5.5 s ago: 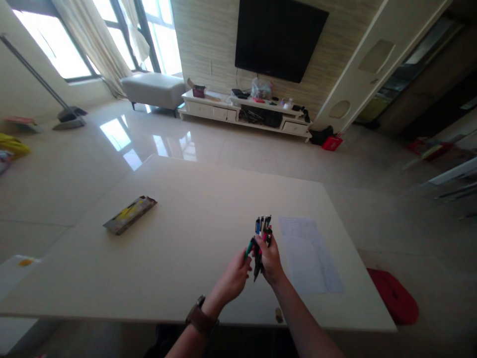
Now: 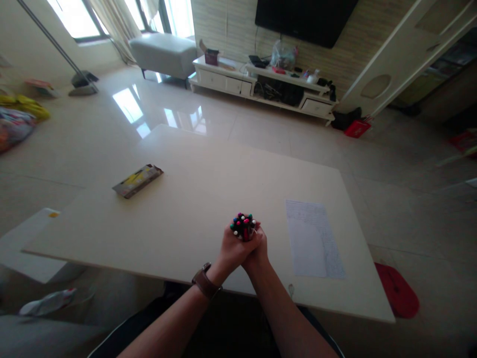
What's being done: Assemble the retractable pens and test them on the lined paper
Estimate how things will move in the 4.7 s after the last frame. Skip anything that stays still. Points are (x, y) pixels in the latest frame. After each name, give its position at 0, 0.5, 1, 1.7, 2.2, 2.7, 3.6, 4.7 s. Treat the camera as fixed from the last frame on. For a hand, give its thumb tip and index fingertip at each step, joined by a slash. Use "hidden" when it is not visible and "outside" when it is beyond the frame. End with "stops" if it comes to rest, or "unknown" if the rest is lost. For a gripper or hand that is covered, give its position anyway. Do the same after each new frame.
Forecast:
bunch of colored pens: hidden (219, 205) (156, 201) (156, 207) (151, 209) stops
black pen grip section: hidden hidden hidden hidden hidden hidden (235, 201) (249, 224)

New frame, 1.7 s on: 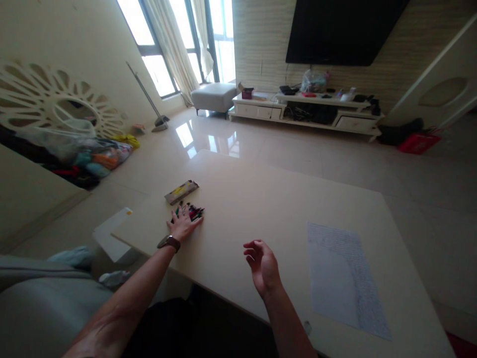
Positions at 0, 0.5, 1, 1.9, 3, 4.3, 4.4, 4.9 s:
white retractable pen barrel: hidden hidden hidden (246, 224) (249, 231) (250, 227) (252, 228) (258, 238)
black pen grip section: hidden hidden hidden (250, 216) (261, 240) (264, 235) (268, 233) (273, 234)
left hand: (203, 217)/(186, 206) (180, 213)/(175, 209) (185, 219)/(185, 217) (246, 230)/(243, 226) (248, 225)/(239, 225) (249, 222)/(240, 223) (253, 226)/(244, 226) (264, 244)/(264, 240)
right hand: (255, 242)/(255, 244) (256, 243)/(257, 245) (256, 243)/(257, 245) (284, 245)/(285, 245) (264, 237)/(260, 245) (271, 233)/(272, 236) (274, 232)/(276, 233) (276, 230)/(276, 230)

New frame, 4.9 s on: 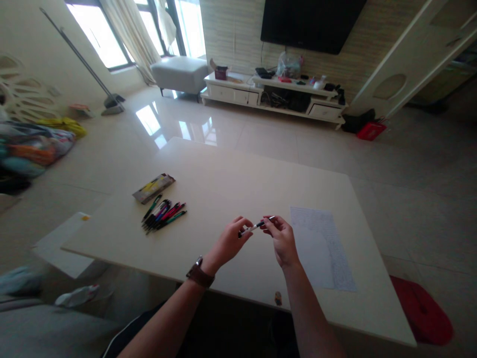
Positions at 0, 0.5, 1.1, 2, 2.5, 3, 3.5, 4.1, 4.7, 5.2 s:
white retractable pen barrel: (248, 230) (249, 227) (234, 222) (229, 228) stops
black pen grip section: (262, 223) (262, 222) (271, 219) (267, 220) (273, 218) (282, 223) (270, 226) (270, 222) (270, 233) (241, 225)
thin pen ink refill: hidden hidden (258, 224) (256, 227) (257, 224) (236, 231) (234, 233) stops
left hand: (253, 233)/(253, 230) (247, 226)/(254, 226) (234, 225)/(236, 226) (253, 232)/(256, 233) (251, 231)/(254, 231) (228, 235)/(231, 237) (248, 229)/(247, 223) (231, 222)/(233, 224) (252, 227)/(253, 222) (245, 228)/(246, 229)
right hand: (264, 218)/(264, 218) (268, 216)/(268, 217) (277, 214)/(277, 215) (273, 214)/(273, 215) (271, 217)/(271, 218) (272, 216)/(273, 219) (259, 223)/(261, 225) (261, 220)/(262, 224) (263, 223)/(261, 227) (252, 222)/(253, 237)

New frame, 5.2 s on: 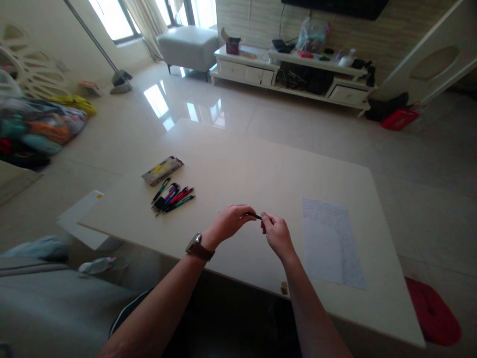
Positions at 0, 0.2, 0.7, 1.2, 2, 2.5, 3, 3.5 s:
black pen grip section: (256, 216) (252, 215) (249, 210) (230, 221) (217, 237) (217, 237) (217, 237) (233, 222)
left hand: (255, 218)/(256, 218) (252, 215)/(250, 223) (247, 210)/(245, 214) (228, 221)/(228, 222) (197, 217)/(194, 218) (211, 218)/(209, 219) (215, 207)/(212, 210) (219, 208)/(216, 209)
right hand: (263, 211)/(263, 227) (258, 214)/(259, 220) (263, 215)/(265, 216) (258, 220)/(259, 225) (256, 230)/(253, 232) (246, 225)/(241, 226) (225, 241)/(227, 237) (245, 228)/(245, 228)

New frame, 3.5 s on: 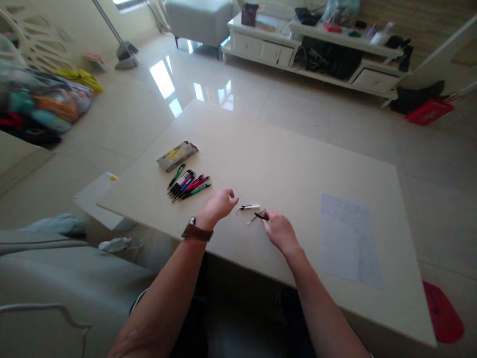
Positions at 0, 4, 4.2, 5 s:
black pen grip section: (260, 216) (273, 218) stops
thin pen ink refill: (254, 219) (260, 211) (264, 208) (294, 211)
small metal pen spring: (237, 211) (262, 219) stops
left hand: (238, 199)/(234, 200) (250, 217)/(252, 219) (254, 217)/(255, 221) (262, 214)/(259, 214)

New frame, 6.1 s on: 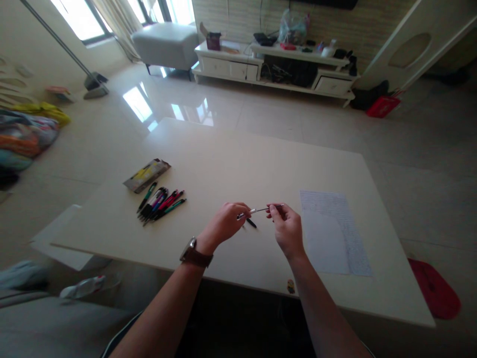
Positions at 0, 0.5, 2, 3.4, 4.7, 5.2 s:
white retractable pen barrel: (247, 213) (251, 212) (252, 216) (226, 200) hidden hidden
thin pen ink refill: (262, 210) (262, 211) (263, 214) (234, 196) (225, 210) (229, 211)
left hand: (248, 216)/(254, 220) (258, 213)/(259, 211) (262, 217)/(261, 217) (232, 201)/(231, 209) (218, 221)/(219, 223) (222, 222)/(223, 224)
right hand: (270, 205)/(266, 206) (267, 206)/(267, 213) (267, 208)/(270, 217) (251, 233)/(251, 233) unknown

